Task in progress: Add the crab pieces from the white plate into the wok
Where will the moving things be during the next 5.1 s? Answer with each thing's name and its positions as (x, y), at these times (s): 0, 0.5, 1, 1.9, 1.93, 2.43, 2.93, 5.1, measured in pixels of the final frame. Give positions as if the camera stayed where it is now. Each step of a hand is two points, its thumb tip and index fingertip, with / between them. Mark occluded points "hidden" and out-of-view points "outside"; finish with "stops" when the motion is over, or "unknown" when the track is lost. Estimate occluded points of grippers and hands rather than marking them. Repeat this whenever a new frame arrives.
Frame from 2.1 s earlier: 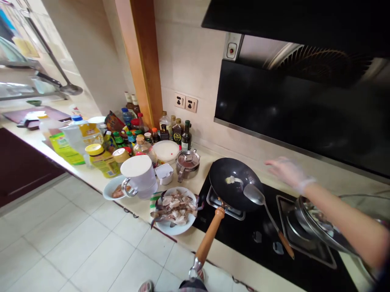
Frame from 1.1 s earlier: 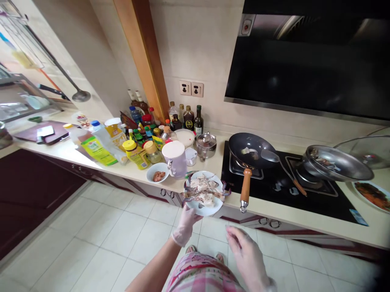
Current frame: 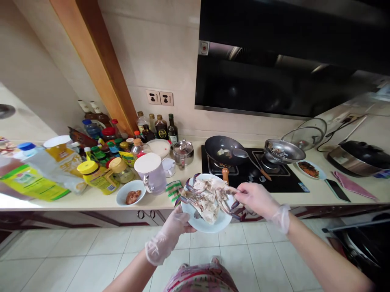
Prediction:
white plate: (208, 204) (201, 208) (193, 217) (220, 233) (221, 232) (236, 222) (246, 205) (237, 235)
raw crab piece: (227, 190) (237, 162) (234, 159) (230, 160) stops
raw crab piece: hidden hidden hidden (224, 204) (225, 204) (237, 196) (251, 183) (226, 162)
raw crab piece with claw: (229, 208) (218, 202) (209, 206) (243, 236) (245, 236) (253, 226) (260, 211) (251, 225)
left hand: (194, 216)/(193, 207) (194, 222)/(188, 216) (186, 233)/(177, 226) (204, 243)/(201, 230) (205, 243)/(202, 230) (221, 229)/(216, 218) (232, 215)/(226, 204) (219, 252)/(212, 235)
right hand: (237, 194)/(239, 200) (242, 163)/(246, 166) (248, 155)/(246, 155) (235, 204)/(230, 201) (234, 204)/(230, 202) (245, 197)/(241, 201) (260, 182)/(261, 189) (305, 272)/(295, 248)

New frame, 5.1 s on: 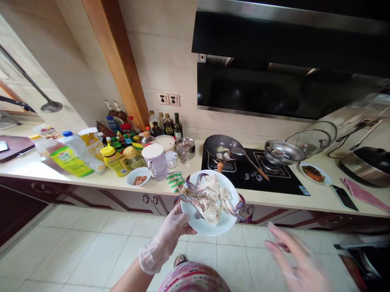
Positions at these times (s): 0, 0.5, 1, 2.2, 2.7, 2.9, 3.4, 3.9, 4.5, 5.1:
white plate: (210, 204) (210, 198) (208, 187) (182, 183) (196, 180) (213, 182) (255, 197) (272, 202) (245, 205) (232, 185)
raw crab piece with claw: (230, 205) (230, 202) (227, 183) hidden (213, 151) (213, 151) hidden hidden hidden hidden
raw crab piece with claw: hidden hidden hidden hidden hidden hidden (240, 190) (257, 190) (247, 189) (242, 170)
left hand: (195, 216)/(194, 207) (194, 209)/(195, 200) (194, 192)/(196, 185) (175, 187)/(171, 185) (184, 186)/(185, 180) (197, 189)/(199, 180) (246, 205)/(240, 195) (269, 209)/(258, 203) (233, 212)/(232, 202) (222, 186)/(224, 183)
right hand: (264, 241)/(262, 224) (239, 212)/(231, 204) (238, 186)/(232, 187) unknown

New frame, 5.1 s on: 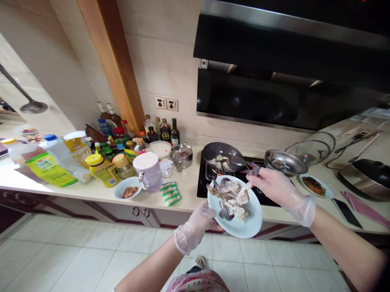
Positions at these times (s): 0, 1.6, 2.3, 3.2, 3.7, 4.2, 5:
white plate: (235, 207) (197, 174) (228, 182) (229, 186) (238, 186) (214, 179) (202, 179)
metal spatula with wooden handle: (247, 165) (247, 165) hidden (268, 184) (264, 182) stops
left hand: (225, 209)/(225, 202) (184, 174)/(190, 172) (223, 189)/(215, 184) (223, 196)/(219, 187) (231, 198)/(226, 190) (206, 192)/(201, 183) (191, 189)/(189, 181)
right hand: (247, 176)/(249, 182) (244, 185)/(252, 183) unknown

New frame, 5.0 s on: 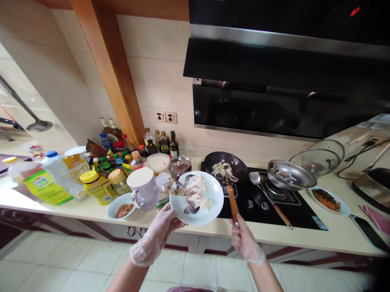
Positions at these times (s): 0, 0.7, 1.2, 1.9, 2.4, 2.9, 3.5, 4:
white plate: (196, 199) (206, 202) (214, 200) (220, 209) (216, 214) (211, 208) (201, 215) (203, 210)
raw crab piece with legs: hidden hidden hidden hidden (214, 214) (225, 202) (225, 176) (225, 178)
left hand: (184, 212)/(183, 201) (194, 210)/(193, 203) (205, 207)/(204, 202) (208, 218)/(209, 211) (203, 218)/(205, 212) (200, 211)/(202, 206) (192, 222)/(188, 216) (193, 219)/(191, 212)
right hand: (236, 211)/(233, 223) (241, 220)/(237, 232) (253, 224)/(254, 226) unknown

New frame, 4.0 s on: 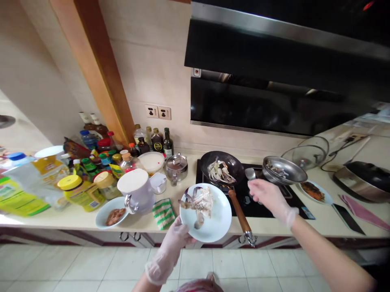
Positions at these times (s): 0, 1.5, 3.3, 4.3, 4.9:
white plate: (205, 213) (237, 232) (210, 215) (236, 245) (238, 230)
raw crab piece with legs: (204, 197) (242, 210) (230, 168) stops
raw crab piece with legs: hidden (232, 203) (204, 192) (230, 214) (244, 211)
left hand: (196, 223)/(192, 215) (222, 234)/(222, 227) (202, 227)/(194, 222) (219, 246)/(222, 233) (223, 230)/(223, 225)
right hand: (248, 184)/(246, 186) (247, 207)/(247, 209) (242, 155)/(240, 156) (229, 213)/(227, 211) (241, 198)/(243, 200)

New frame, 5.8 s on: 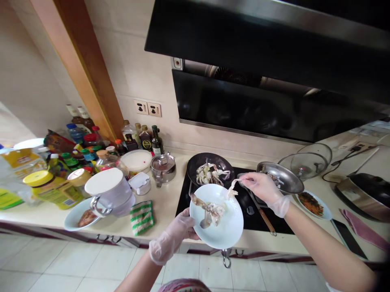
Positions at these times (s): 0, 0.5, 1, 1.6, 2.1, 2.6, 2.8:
white plate: (216, 217) (203, 219) (188, 225) (186, 225) (171, 221) (177, 226) (179, 226)
black wok with wooden handle: (211, 172) (211, 172) (211, 172) (209, 172) (205, 165) (208, 171) (208, 172)
raw crab piece with legs: (233, 189) (220, 163) (214, 168) hidden hidden hidden hidden
left hand: (202, 218)/(204, 212) (192, 227)/(189, 222) (175, 238)/(171, 232) (168, 237)/(169, 227) (152, 241)/(154, 228) (156, 241)/(160, 227) (160, 241)/(162, 225)
right hand: (242, 180)/(239, 181) (223, 155)/(225, 156) (227, 149)/(228, 150) (225, 224)/(225, 228) (200, 221)/(205, 235) (202, 226)/(201, 240) (230, 225)/(227, 229)

